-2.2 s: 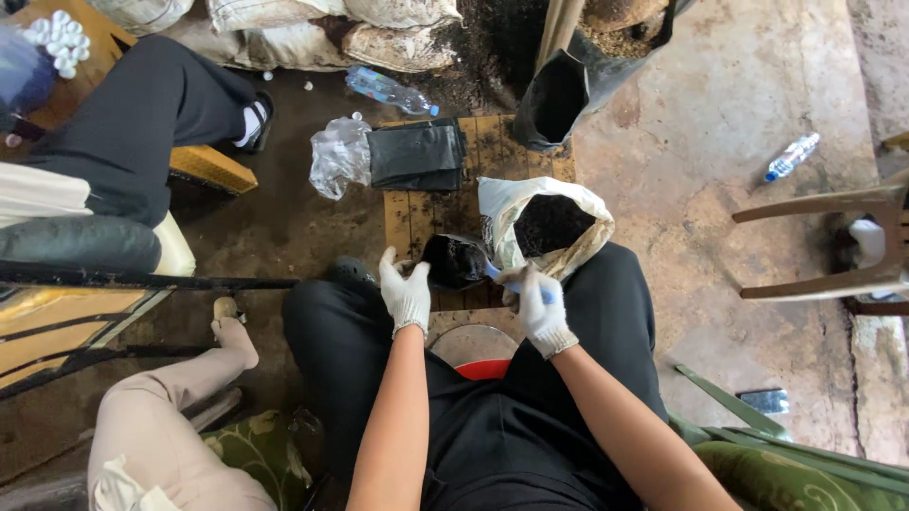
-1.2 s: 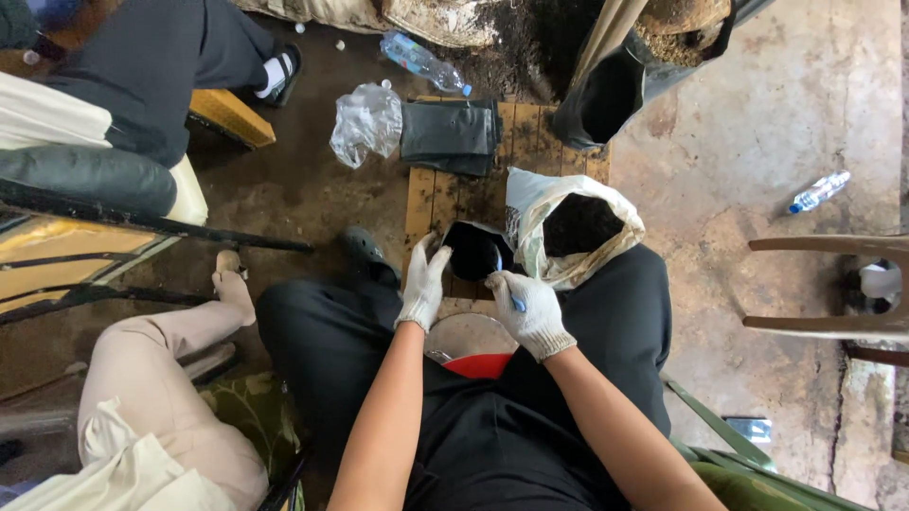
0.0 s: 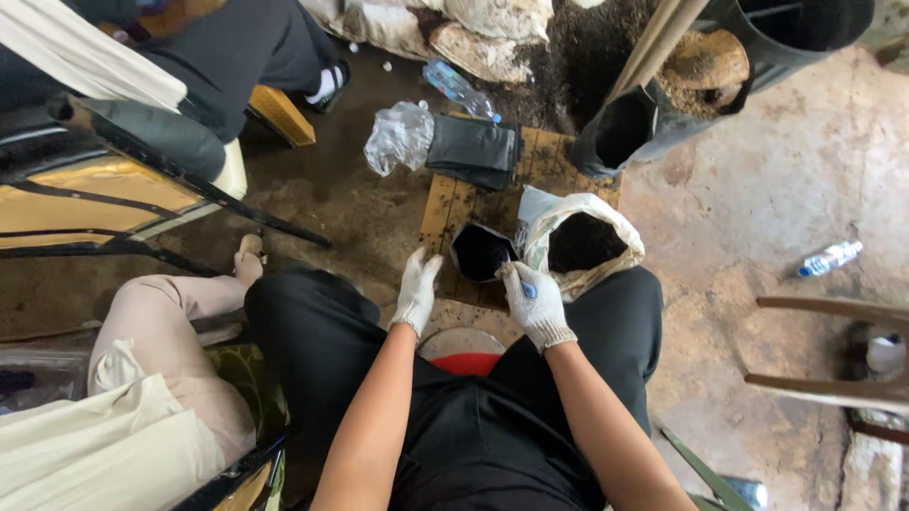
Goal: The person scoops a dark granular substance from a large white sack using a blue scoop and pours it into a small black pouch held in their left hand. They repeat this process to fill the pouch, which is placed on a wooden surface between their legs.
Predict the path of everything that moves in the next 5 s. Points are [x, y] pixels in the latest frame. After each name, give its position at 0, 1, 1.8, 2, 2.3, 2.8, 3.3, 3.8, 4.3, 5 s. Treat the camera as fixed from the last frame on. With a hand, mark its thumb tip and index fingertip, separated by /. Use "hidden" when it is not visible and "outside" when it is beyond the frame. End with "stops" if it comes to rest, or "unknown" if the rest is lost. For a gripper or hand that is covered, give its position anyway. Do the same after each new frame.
blue-handled scoop: [513, 265] [530, 266] [614, 263] [604, 259] [605, 256] [596, 254] [611, 263] [585, 262] [611, 268] [505, 254]
left hand: [439, 255]/[424, 248] [458, 248]/[444, 245] [467, 240]/[455, 240] [467, 239]/[455, 239] [457, 237]/[450, 238] [443, 237]/[444, 236] [447, 229]/[446, 228] [440, 271]/[441, 247] [439, 271]/[437, 248] [436, 279]/[439, 255]
right hand: [509, 268]/[506, 281] [526, 264]/[520, 280] [673, 272]/[628, 271] [637, 258]/[602, 264] [641, 256]/[600, 257] [622, 247]/[591, 250] [628, 266]/[602, 258] [611, 252]/[581, 248] [671, 277]/[619, 265] [515, 264]/[500, 268]

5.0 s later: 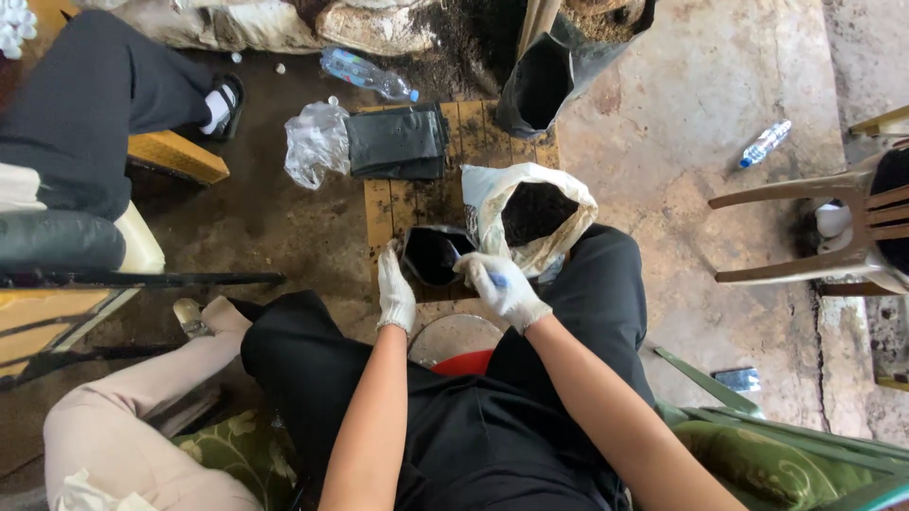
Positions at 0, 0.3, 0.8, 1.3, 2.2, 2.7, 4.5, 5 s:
blue-handled scoop: [462, 255] [466, 258] [465, 264] [466, 259] [509, 249] [543, 240] [497, 256] [493, 255]
left hand: [402, 287]/[397, 262] [383, 292]/[394, 261] [388, 290]/[392, 263] [387, 287]/[389, 260] [373, 261]/[382, 247] [412, 273]/[399, 254] [405, 285]/[398, 258] [422, 262]/[406, 250]
right hand: [474, 264]/[461, 271] [468, 273]/[456, 268] [476, 262]/[459, 271] [481, 258]/[465, 266] [549, 237]/[518, 233] [558, 223]/[538, 246] [509, 248]/[490, 260] [507, 240]/[486, 254]

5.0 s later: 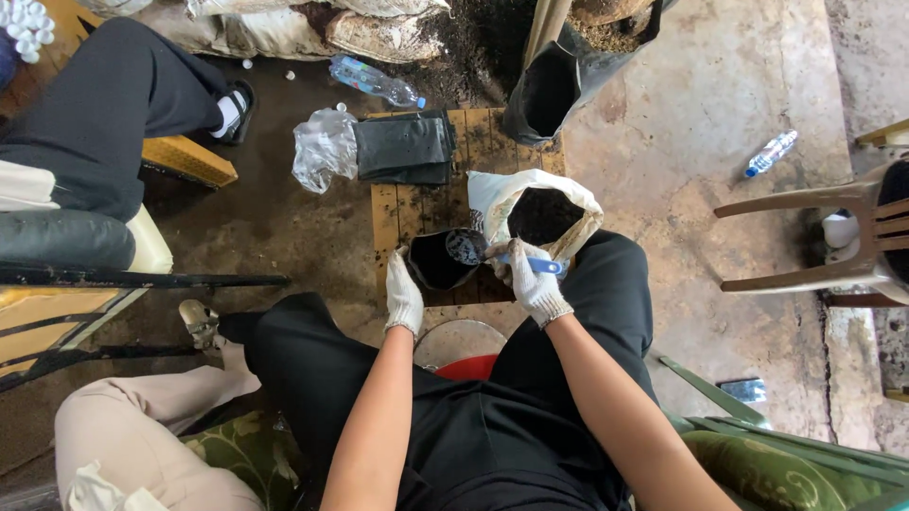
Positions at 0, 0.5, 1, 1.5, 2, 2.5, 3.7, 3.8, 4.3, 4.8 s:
blue-handled scoop: [497, 255] [472, 260] [470, 255] [468, 257] [464, 259] [465, 262] [483, 262] [487, 263] [501, 253] [552, 240]
left hand: [426, 264]/[410, 252] [407, 271]/[404, 253] [401, 280]/[402, 256] [400, 288]/[403, 267] [401, 291]/[402, 271] [403, 291]/[401, 272] [400, 272]/[400, 248] [393, 277]/[397, 250] [391, 282]/[394, 258] [398, 252]/[397, 233]
right hand: [511, 241]/[490, 255] [478, 252]/[463, 258] [474, 245]/[462, 251] [473, 241]/[460, 251] [468, 248]/[455, 254] [471, 249]/[457, 252] [488, 257]/[474, 259] [491, 255]/[476, 256] [528, 231]/[499, 246] [560, 218]/[540, 230]

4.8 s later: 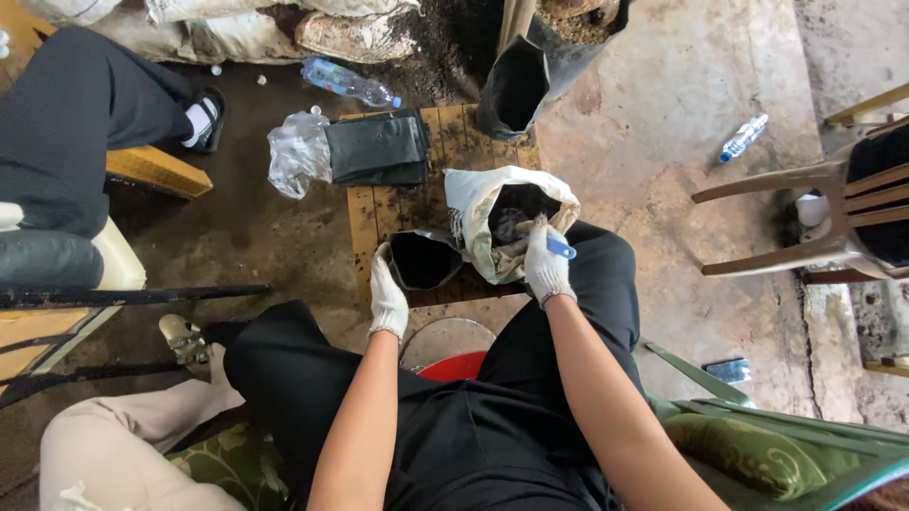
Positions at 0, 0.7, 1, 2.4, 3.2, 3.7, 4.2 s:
blue-handled scoop: [533, 237] [549, 234] [511, 250] [455, 261] [462, 260] [458, 253] [444, 254]
left hand: [380, 257]/[378, 238] [377, 285]/[381, 258] [386, 279]/[385, 255] [372, 288]/[380, 263] [384, 280]/[385, 255] [372, 280]/[374, 250] [376, 282]/[381, 256]
right hand: [539, 215]/[520, 228] [585, 218]/[540, 223] [550, 228]/[500, 244] [453, 256]/[438, 255] [470, 256]/[460, 254] [472, 238]/[461, 247] [454, 247]/[442, 248]

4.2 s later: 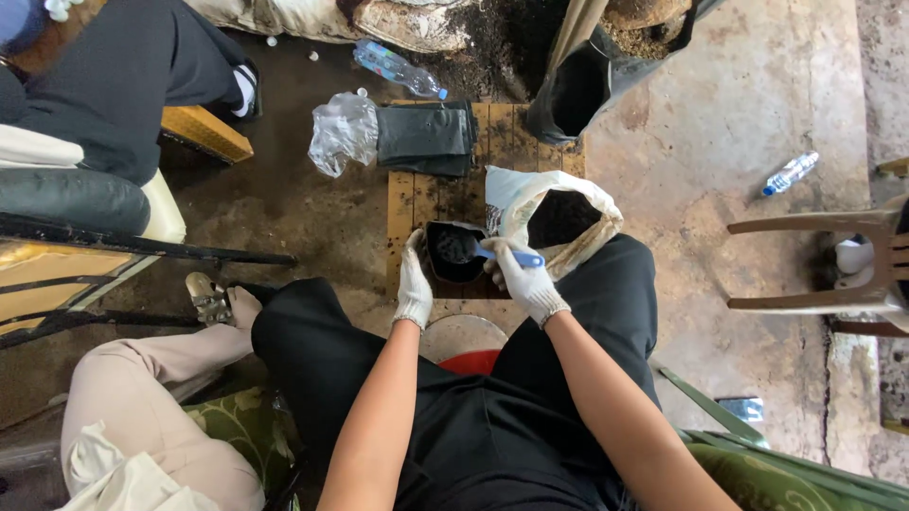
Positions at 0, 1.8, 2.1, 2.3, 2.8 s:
left hand: [407, 271]/[416, 246] [408, 252]/[416, 233] [409, 275]/[417, 250] [406, 265]/[417, 239] [407, 249]/[413, 234]

